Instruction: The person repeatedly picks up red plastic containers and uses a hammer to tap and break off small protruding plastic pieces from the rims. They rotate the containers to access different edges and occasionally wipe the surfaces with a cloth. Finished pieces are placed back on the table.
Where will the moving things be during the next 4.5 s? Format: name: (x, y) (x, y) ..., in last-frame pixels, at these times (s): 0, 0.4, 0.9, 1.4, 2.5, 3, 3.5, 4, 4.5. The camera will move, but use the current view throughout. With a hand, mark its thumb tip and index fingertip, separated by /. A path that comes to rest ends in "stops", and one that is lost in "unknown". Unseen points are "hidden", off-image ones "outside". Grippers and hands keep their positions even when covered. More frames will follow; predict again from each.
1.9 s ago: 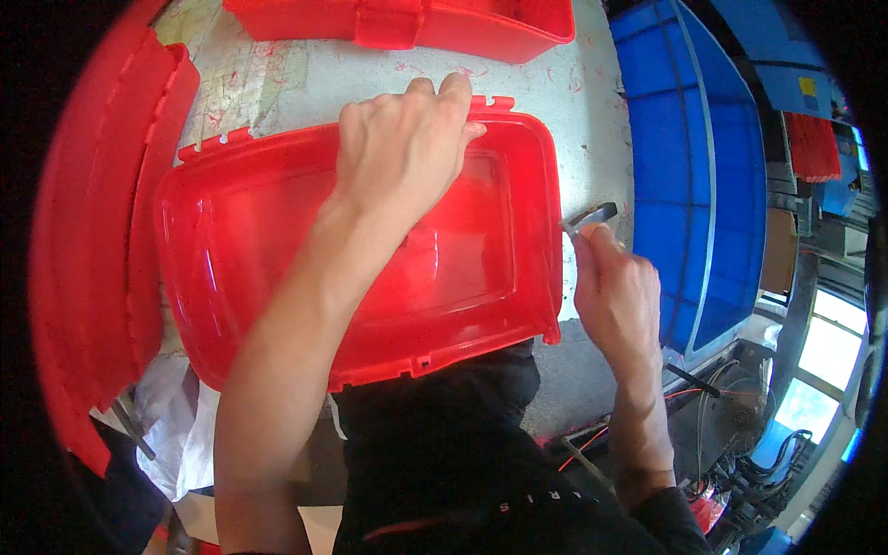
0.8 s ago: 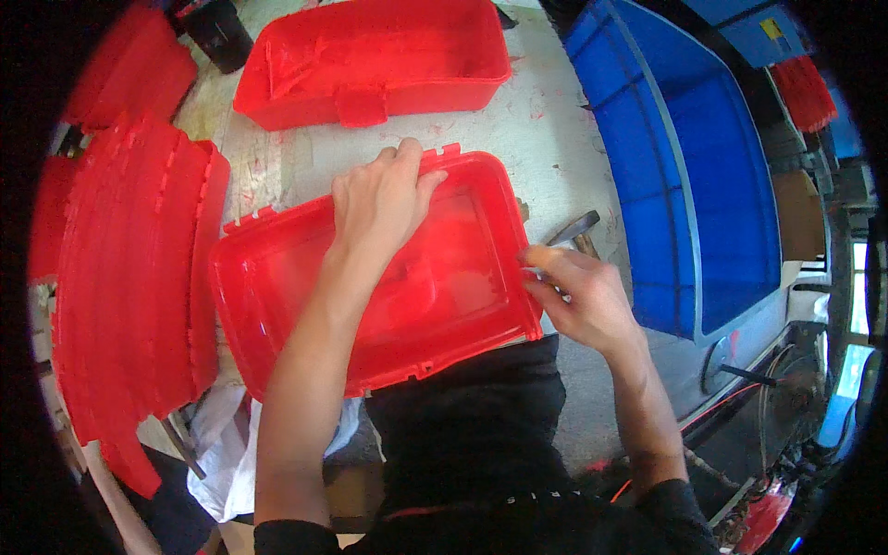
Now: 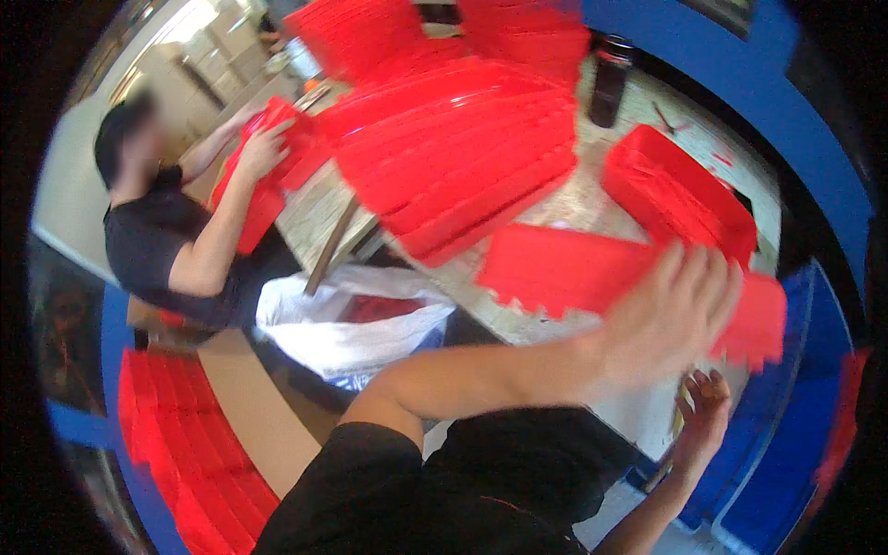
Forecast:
red plastic toolbox lid: (624, 289) (595, 343) (595, 343) (595, 343) (586, 351) (571, 362) (580, 370) (586, 392) (596, 391)
red plastic carry handle: hidden hidden hidden hidden (605, 311) (581, 340) (630, 405) (638, 437) (633, 434)
left hand: (703, 320)/(726, 267) (484, 399)/(489, 389) (418, 312)/(416, 312) (350, 313)/(355, 306) (536, 274)/(535, 253) (545, 280)/(543, 256) (649, 288)/(656, 265) (671, 339)/(676, 316) (682, 344)/(691, 323)
right hand: (725, 399)/(714, 374) (710, 405)/(712, 391) (698, 460)/(709, 449) (537, 425)/(550, 400) (617, 323)/(618, 323) (580, 357)/(587, 354) (623, 418)/(621, 410) (632, 446)/(639, 432) (617, 435)/(642, 411)

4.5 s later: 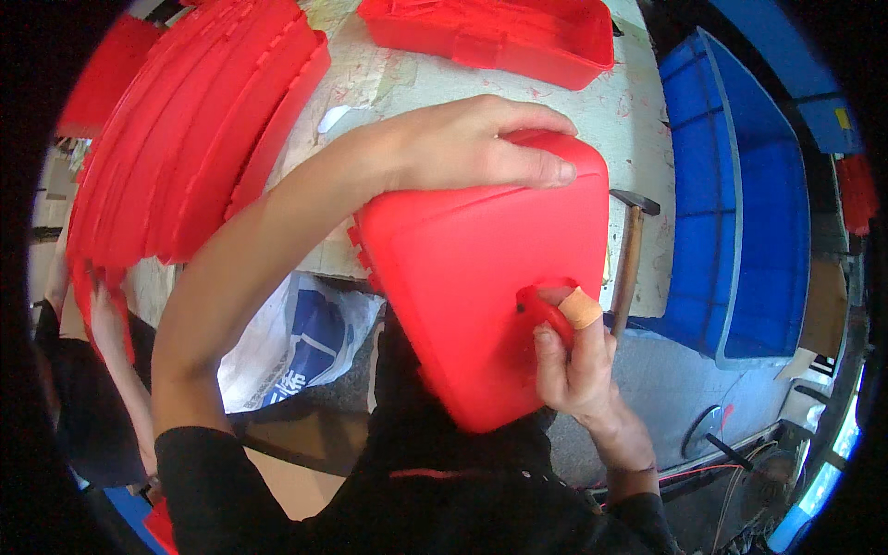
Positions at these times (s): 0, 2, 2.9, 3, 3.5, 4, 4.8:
red plastic toolbox lid: (488, 271) (490, 253) (479, 280) (478, 279) (476, 276) (462, 274) hidden
yellow-handled trimming knife: hidden (630, 218) (558, 323) (558, 319) (557, 322) (544, 394) (571, 207)
red plastic carry handle: (552, 319) (463, 236) (539, 320) (540, 320) (546, 319) (529, 314) hidden
left hand: (556, 173)/(560, 138) (371, 187)/(376, 178) (457, 325)/(449, 259) unknown
right hand: (532, 328)/(547, 285) (620, 219)/(639, 209) (554, 325)/(551, 336) (555, 322)/(553, 335) (554, 322)/(556, 335) (541, 381)/(543, 382) (567, 234)/(590, 198)

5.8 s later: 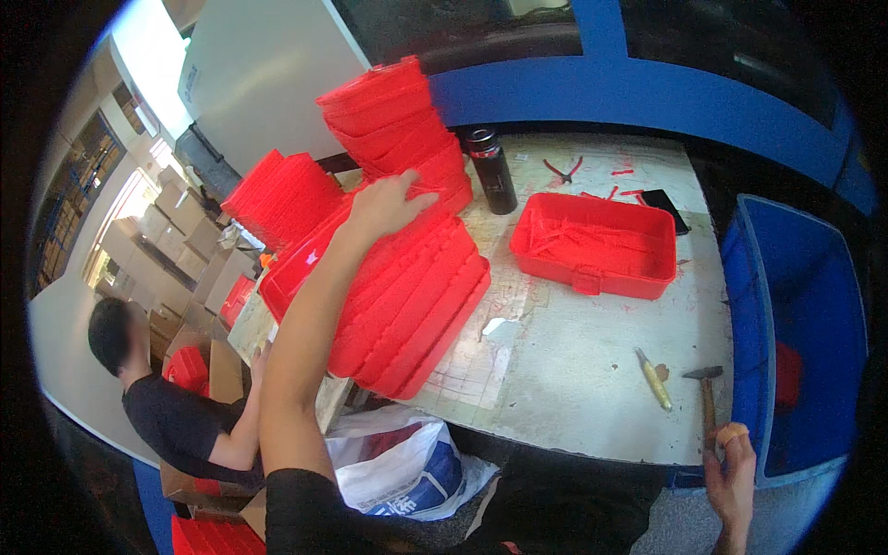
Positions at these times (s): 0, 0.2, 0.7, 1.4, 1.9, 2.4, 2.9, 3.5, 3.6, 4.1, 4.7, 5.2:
red plastic toolbox lid: (787, 375) (787, 375) (766, 365) (832, 276) (616, 399) (572, 407) (572, 401) (573, 384) (573, 384) (567, 402) (585, 449) (583, 446)
small red plastic strip: hidden hidden hidden hidden hidden hidden (641, 205) (626, 379) (639, 400) (703, 450) (608, 360) (607, 363)
left hand: (436, 209)/(411, 198) (434, 183)/(421, 181) (359, 138)/(352, 131) (620, 397)/(636, 367) (506, 361)/(513, 336) (484, 360)/(487, 338) (479, 350)/(477, 331) (606, 405)/(609, 365) (612, 413)/(620, 384) (647, 352)/(651, 341) (591, 367)/(586, 350) (595, 364)/(585, 352)
right hand: (712, 460)/(716, 442) (731, 452)/(737, 434) (773, 372)/(773, 358) (827, 312)/(841, 289) (681, 442)/(675, 421) (675, 307)/(670, 303) (641, 227)/(637, 223) (617, 395)/(611, 377) (644, 417)/(636, 401) (699, 457)/(694, 462) (622, 373)/(623, 363) (620, 372)/(624, 365)

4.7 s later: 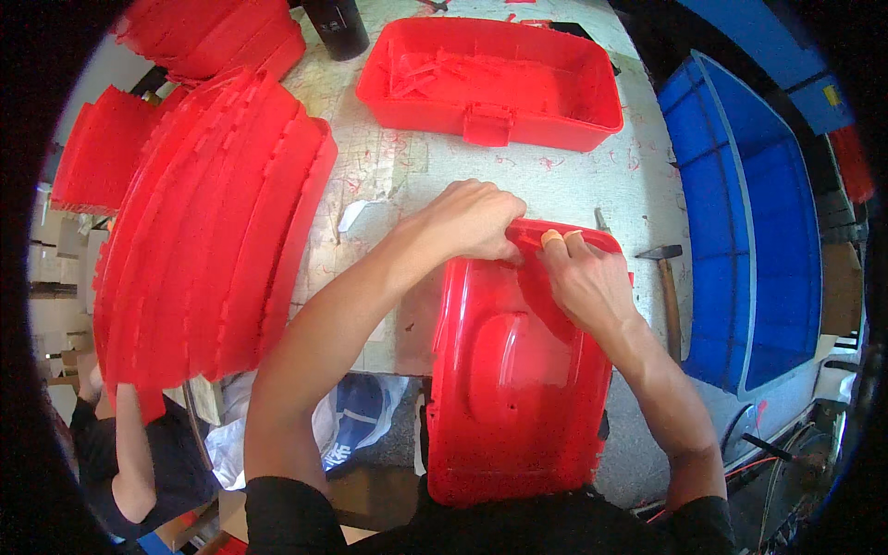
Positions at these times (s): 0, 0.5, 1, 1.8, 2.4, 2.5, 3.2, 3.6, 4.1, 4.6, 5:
red plastic toolbox lid: (523, 364) (520, 360) (523, 355) (530, 358) (549, 332) (548, 330) (556, 338) (557, 337) (559, 334) (561, 331) (523, 332)
small red plastic strip: (533, 240) (533, 246) (535, 239) (524, 236) (524, 223) (521, 221) (527, 221) (526, 225) (536, 225) (598, 93) hidden
left hand: (509, 253)/(496, 228) (515, 248)/(496, 230) (514, 238)/(496, 224) (507, 232)/(495, 222) (505, 226)/(489, 223) (506, 225)/(492, 221) (510, 222)/(498, 213) (511, 224)/(497, 217) (510, 222)/(498, 215) (524, 233)/(512, 219) (521, 228)/(516, 210)
right hand: (557, 258)/(556, 244) (554, 257)/(558, 247) (551, 244)/(559, 241) (532, 234)/(528, 248) (534, 214)/(526, 231) (532, 213)/(523, 230) (535, 222)/(529, 237) (541, 229)/(558, 211) (551, 242)/(558, 237) (574, 122)/(577, 121) (441, 85)/(428, 75)

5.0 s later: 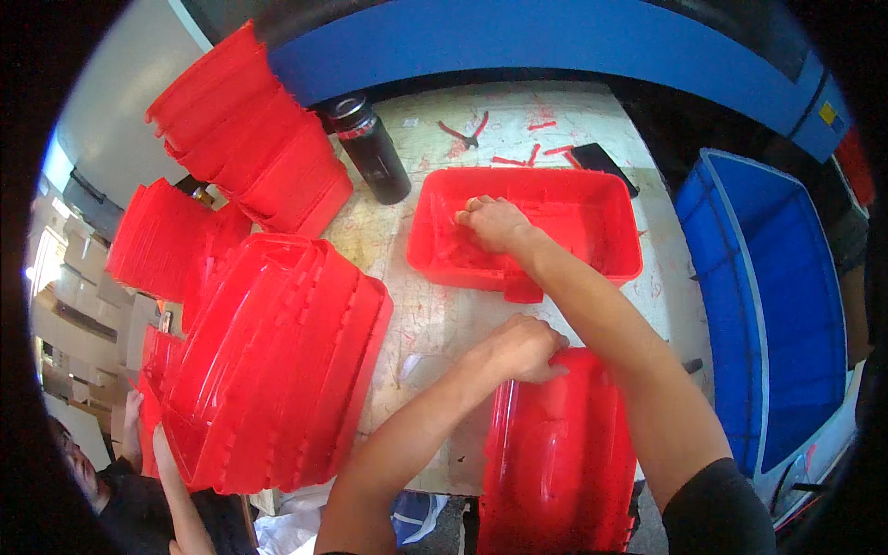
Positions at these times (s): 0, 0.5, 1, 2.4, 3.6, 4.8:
red plastic toolbox lid: (558, 458) (560, 464) (560, 464) (563, 472) (568, 472) (582, 497)
small red plastic strip: hidden (542, 287) (585, 415) (563, 379) hidden hidden
left hand: (557, 368)/(553, 350) (529, 319)/(531, 303) (585, 435)/(575, 405) (550, 378)/(537, 369) (565, 386)/(546, 363) (625, 437)/(642, 405)
right hand: (480, 232)/(468, 220) (580, 302)/(573, 309) (587, 406)/(597, 363) (568, 385)/(569, 401) (601, 348)/(613, 350) (679, 432)/(662, 414)

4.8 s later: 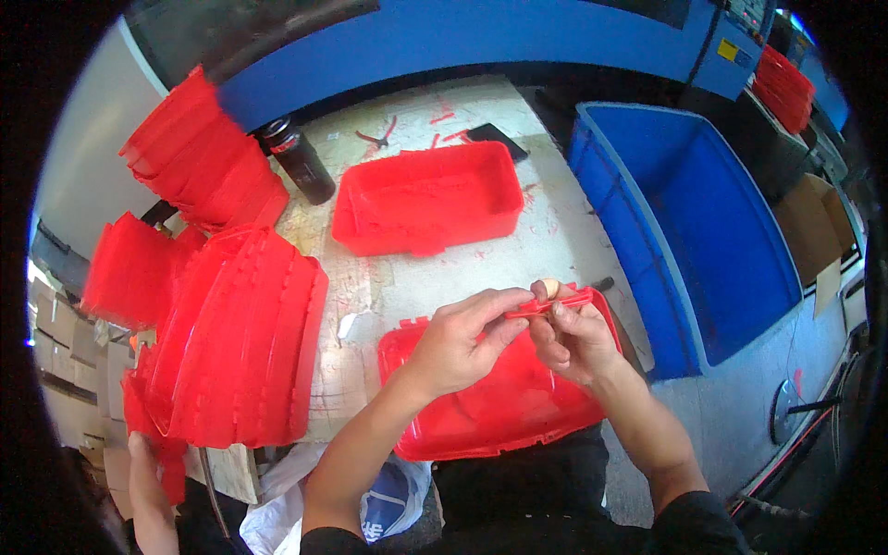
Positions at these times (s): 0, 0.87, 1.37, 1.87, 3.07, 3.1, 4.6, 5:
red plastic toolbox lid: (493, 388) (480, 391) (455, 411) (481, 402) (480, 411) (480, 411) (462, 357) (453, 356)
small red plastic strip: (547, 305) (604, 327) (468, 321) (490, 310) (484, 313) (483, 312) hidden hidden
left hand: (514, 325)/(520, 293) (532, 303)/(528, 295) (453, 322)/(440, 304) (478, 313)/(462, 306) (466, 316)/(465, 312) (465, 315)/(465, 312) (369, 324)/(358, 307) (454, 301)/(447, 271)
right hand: (562, 308)/(543, 299) (607, 336)/(598, 338) (492, 329)/(492, 317) (501, 312)/(510, 312) (489, 307)/(486, 315) (489, 307)/(486, 316) (623, 328)/(630, 305) (608, 335)/(617, 312)

